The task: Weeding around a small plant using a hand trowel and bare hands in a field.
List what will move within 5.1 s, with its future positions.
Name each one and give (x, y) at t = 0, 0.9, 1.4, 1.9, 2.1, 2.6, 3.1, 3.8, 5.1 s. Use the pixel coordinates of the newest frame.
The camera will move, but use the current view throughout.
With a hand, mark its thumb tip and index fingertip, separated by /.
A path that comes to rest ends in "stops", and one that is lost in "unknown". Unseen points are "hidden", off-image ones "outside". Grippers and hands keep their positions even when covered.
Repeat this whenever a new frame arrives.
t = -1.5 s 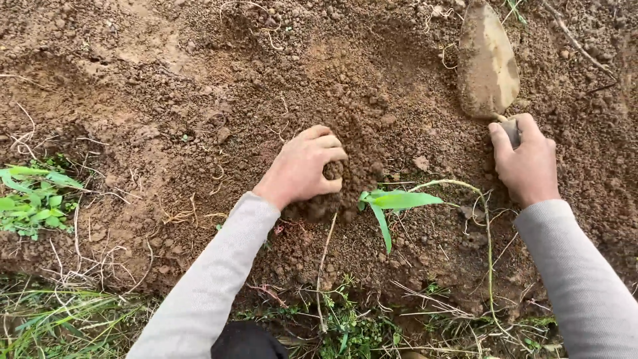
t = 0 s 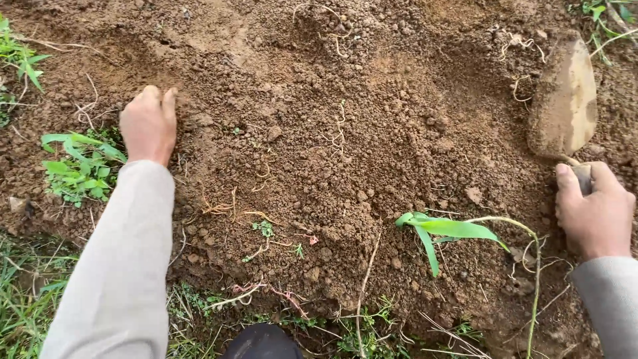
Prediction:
metal hand trowel: (565, 112) (574, 116) (575, 120) (569, 157) (569, 156) (565, 150) (509, 154) (527, 204) (595, 203)
left hand: (175, 90)/(168, 112) (404, 245)/(394, 217) (397, 225)/(395, 220) (402, 227)/(394, 224) (426, 214)/(427, 223) (402, 235)/(399, 191) (373, 208)/(387, 184) (407, 212)/(399, 212) (433, 260)/(436, 206)
right hand: (564, 167)/(577, 195) (566, 169)/(577, 194) (557, 175)/(567, 182) (554, 217)/(567, 225) (554, 217)/(569, 222) (537, 202)/(547, 206) (514, 213)/(521, 213) (514, 271)/(525, 269) (597, 264)/(602, 271)

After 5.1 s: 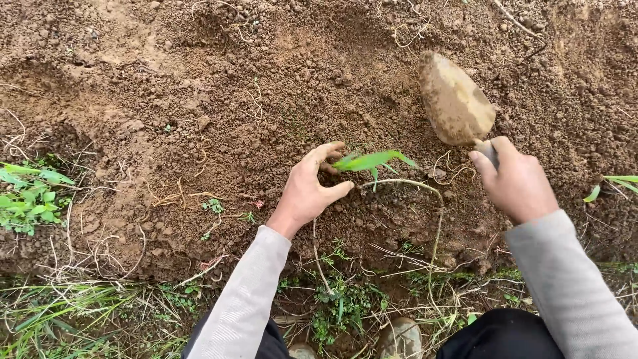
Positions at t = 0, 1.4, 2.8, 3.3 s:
metal hand trowel: (462, 108) (344, 97) (386, 142) (417, 106)
left hand: (350, 185)/(344, 143) (265, 146)/(262, 137) (324, 187)/(325, 188) (318, 161)/(321, 155)
right hand: (473, 154)/(482, 159) (376, 149)/(384, 141) (426, 181)/(425, 177) (431, 164)/(431, 162)

